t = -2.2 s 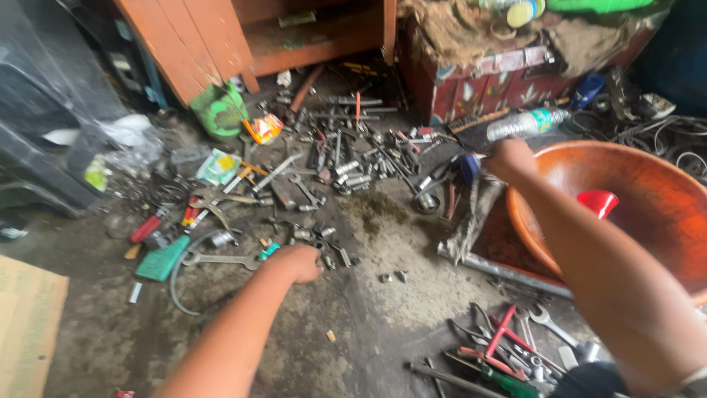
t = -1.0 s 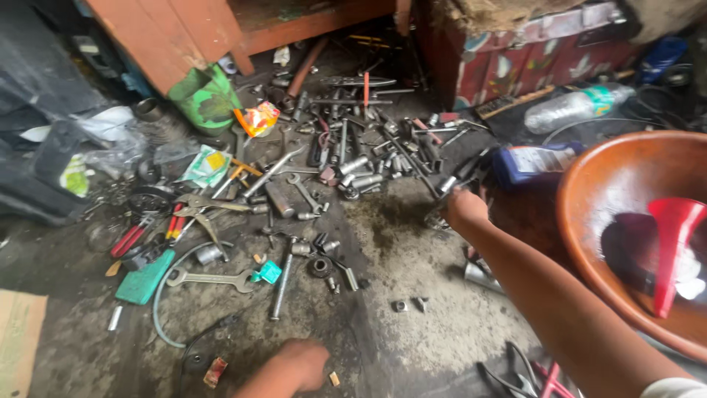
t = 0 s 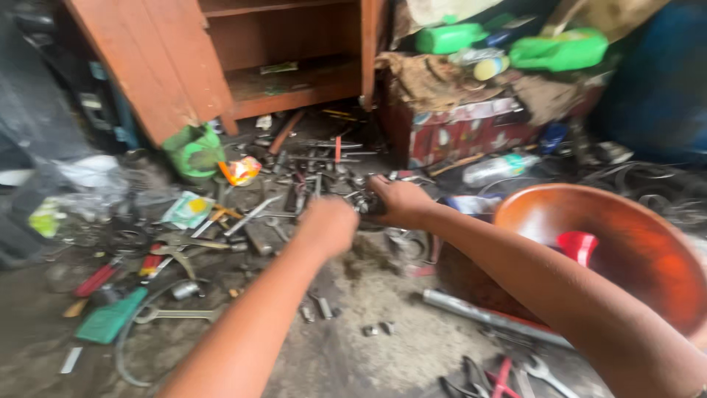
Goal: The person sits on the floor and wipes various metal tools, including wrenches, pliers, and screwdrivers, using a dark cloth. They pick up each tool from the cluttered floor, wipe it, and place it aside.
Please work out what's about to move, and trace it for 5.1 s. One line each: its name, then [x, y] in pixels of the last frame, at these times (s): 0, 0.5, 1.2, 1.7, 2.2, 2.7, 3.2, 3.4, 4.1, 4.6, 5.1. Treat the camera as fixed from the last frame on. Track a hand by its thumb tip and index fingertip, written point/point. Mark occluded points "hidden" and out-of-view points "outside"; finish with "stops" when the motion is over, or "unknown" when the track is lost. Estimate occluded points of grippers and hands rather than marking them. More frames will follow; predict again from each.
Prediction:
dark dirty cloth: [373, 216] [340, 305] [398, 308] [431, 372] [402, 358] [391, 256] [390, 285] [401, 307] [399, 324] [388, 329] [428, 294]
short wide metal socket: [370, 199] [394, 250] [398, 276] [406, 273] [395, 260] [393, 253] [390, 244] [389, 241] hidden hidden hidden
left hand: [343, 228]/[341, 226] [346, 298]/[332, 235] [375, 290]/[374, 291] [395, 325]/[434, 301] [385, 299]/[380, 262] [395, 262]/[388, 248] [365, 245]/[382, 238] [355, 242]/[382, 242] [376, 248]/[386, 259] [383, 239]/[384, 273] [438, 304]/[422, 267]
right hand: [370, 217]/[370, 188] [398, 266]/[358, 242] [429, 293]/[382, 261] [422, 299]/[388, 259] [401, 269]/[393, 237] [398, 224]/[389, 223] [391, 237]/[403, 243] [400, 233]/[411, 244] [408, 272]/[395, 245] [415, 283]/[410, 260] [439, 278]/[403, 252]

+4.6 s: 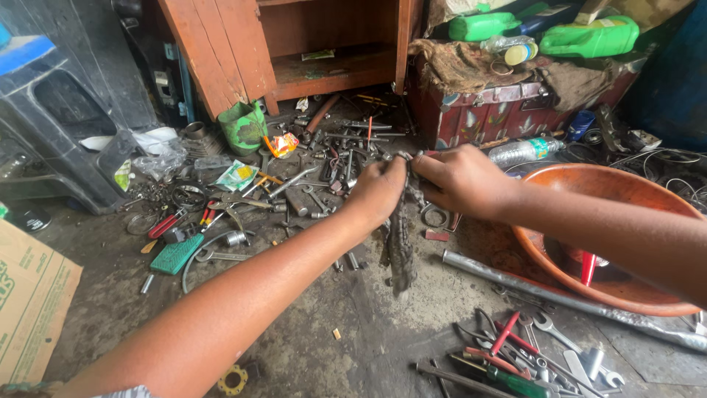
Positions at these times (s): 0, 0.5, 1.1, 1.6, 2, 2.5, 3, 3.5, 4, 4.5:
dark dirty cloth: [401, 227] [431, 186] [396, 232] [393, 251] [385, 249] [378, 261] [391, 261] [363, 296] [285, 344] [315, 364]
short wide metal socket: hidden hidden [399, 165] [395, 183] [398, 198] [406, 227] [408, 201] [445, 244] hidden hidden
shiny deep socket tube: [594, 362] [594, 362] [594, 362] [594, 362] [594, 362] [594, 362] [594, 362] [594, 362] [594, 362] [570, 327]
left hand: [401, 161]/[400, 189] [435, 181]/[425, 154] [382, 149]/[385, 170] [380, 165]/[387, 189] [379, 173]/[389, 201] [394, 193]/[406, 217] [385, 182]/[396, 196] [395, 252]/[381, 247] [297, 329]/[294, 323] [319, 358]/[311, 350]
right hand: [423, 190]/[420, 169] [440, 183]/[415, 166] [412, 163]/[401, 135] [412, 193]/[406, 178] [411, 195]/[411, 190] [421, 217]/[423, 216] [403, 223]/[402, 189] [448, 260]/[438, 250] [595, 360]/[577, 347] [552, 340]/[554, 333]

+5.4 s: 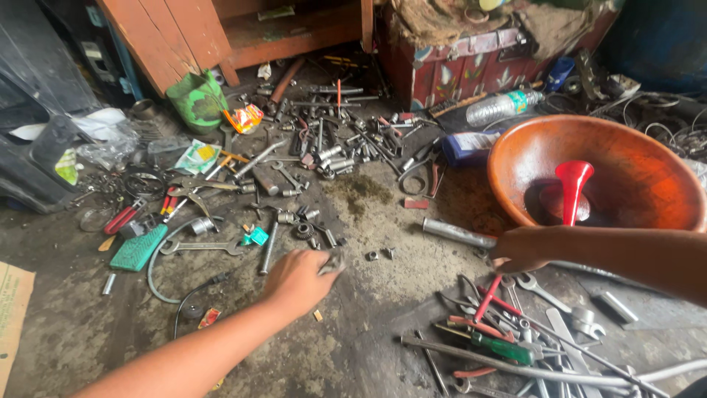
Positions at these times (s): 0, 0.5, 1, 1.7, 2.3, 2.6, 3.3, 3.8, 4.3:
dark dirty cloth: [331, 263] [411, 318] [421, 326] [406, 305] [379, 304] [405, 298] [403, 274] [405, 306] [403, 288]
left hand: [332, 275]/[330, 278] [385, 269]/[383, 256] [379, 271]/[374, 264] [369, 303]/[359, 295] [370, 310]/[362, 286] [378, 283]/[381, 290] [415, 319]/[409, 310] [391, 386]/[412, 371] outside
right hand: [500, 275]/[500, 266] [387, 319]/[402, 313] [393, 298]/[397, 300] [405, 282]/[397, 275] [408, 273]/[398, 272] [403, 250]/[403, 237] [402, 279]/[393, 276] [409, 262]/[395, 269] [400, 238]/[397, 234]

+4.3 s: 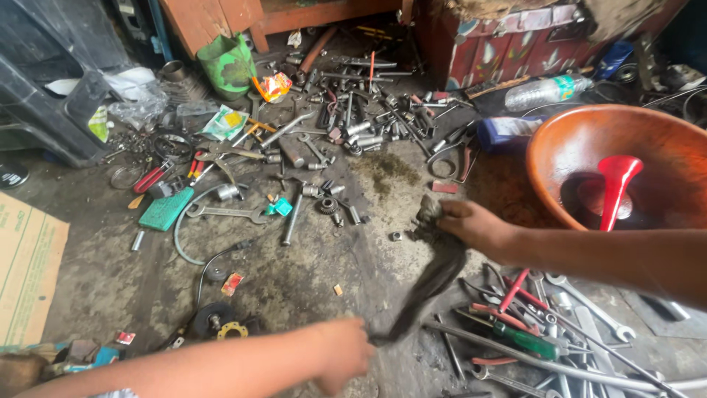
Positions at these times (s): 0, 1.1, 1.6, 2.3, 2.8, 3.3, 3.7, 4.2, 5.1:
dark dirty cloth: [433, 274] [425, 278] [434, 276] [430, 217] [424, 241] [495, 223] [461, 224] [443, 251] [470, 237]
long steel extension bar: [293, 219] [294, 197] [283, 172] [428, 239] [406, 173] [432, 182] [434, 187] [411, 203] [426, 185]
left hand: [335, 388]/[345, 374] [295, 235]/[289, 231] [285, 178]/[278, 176] [405, 187]/[396, 191] [407, 181]/[393, 188] [421, 183]/[408, 179] [396, 184]/[383, 183] [401, 200]/[390, 197] [421, 177]/[405, 191]
right hand: [435, 223]/[430, 219] [492, 244]/[497, 242] [470, 225]/[473, 224] [427, 195]/[418, 191] [425, 214]/[408, 190] [439, 198]/[446, 181] [471, 204]/[466, 184] [420, 213]/[397, 200] [424, 204]/[431, 181]

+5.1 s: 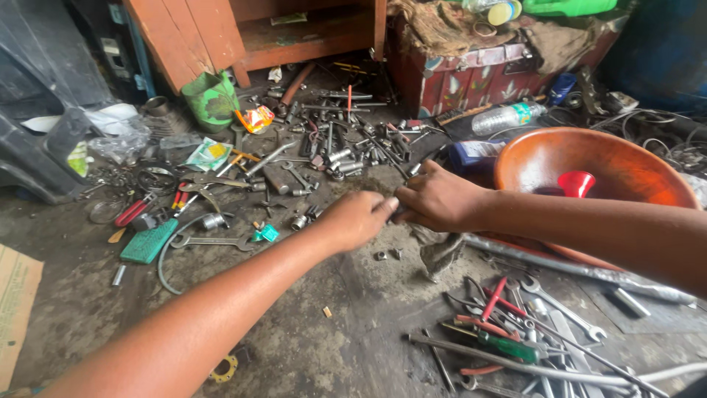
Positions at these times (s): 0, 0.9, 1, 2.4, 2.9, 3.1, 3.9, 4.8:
dark dirty cloth: [440, 250] [430, 224] [410, 236] [425, 266] [416, 259] [399, 268] [440, 247] [404, 239]
long steel extension bar: [398, 208] [392, 198] [412, 195] [395, 240] [386, 232] [392, 230] [409, 224] [402, 233]
left hand: [393, 201]/[380, 214] [377, 200]/[372, 226] [383, 199]/[379, 221] [367, 246]/[356, 264] [375, 234]/[373, 254] [384, 233]/[378, 253] [384, 238]/[381, 256] [384, 220]/[379, 250]
right hand: [398, 224]/[402, 204] [413, 198]/[411, 187] [395, 209]/[392, 198] [430, 242]/[428, 224] [394, 241]/[394, 222] [393, 243]/[388, 231] [441, 212]/[437, 200] [411, 218]/[394, 211]

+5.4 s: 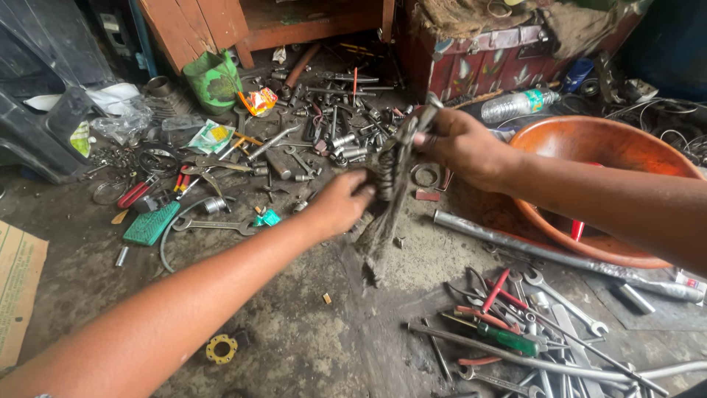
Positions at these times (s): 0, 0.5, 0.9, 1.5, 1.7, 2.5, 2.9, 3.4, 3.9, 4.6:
dark dirty cloth: [387, 199] [418, 180] [406, 240] [394, 263] [396, 271] [423, 266] [415, 239] [526, 131] [500, 149] [440, 201]
long steel extension bar: [407, 144] [415, 146] [393, 241] [396, 254] [385, 259] [409, 247] [412, 221] [366, 296] [522, 308] [502, 256]
left hand: [375, 190]/[383, 184] [396, 195]/[390, 211] [374, 275]/[364, 279] [380, 275]/[368, 297] [372, 273]/[363, 296] [393, 264]/[383, 287] [382, 233]/[369, 243] [338, 291]/[342, 285] [459, 329]/[457, 300] [385, 225]/[376, 196]
right hand: [416, 138]/[406, 138] [436, 94]/[435, 90] [425, 201]/[420, 185] [411, 237]/[406, 230] [416, 248]/[409, 245] [434, 236]/[438, 232] [464, 201]/[450, 202] [561, 92]/[554, 98] [525, 113]/[533, 120] [419, 182]/[419, 178]

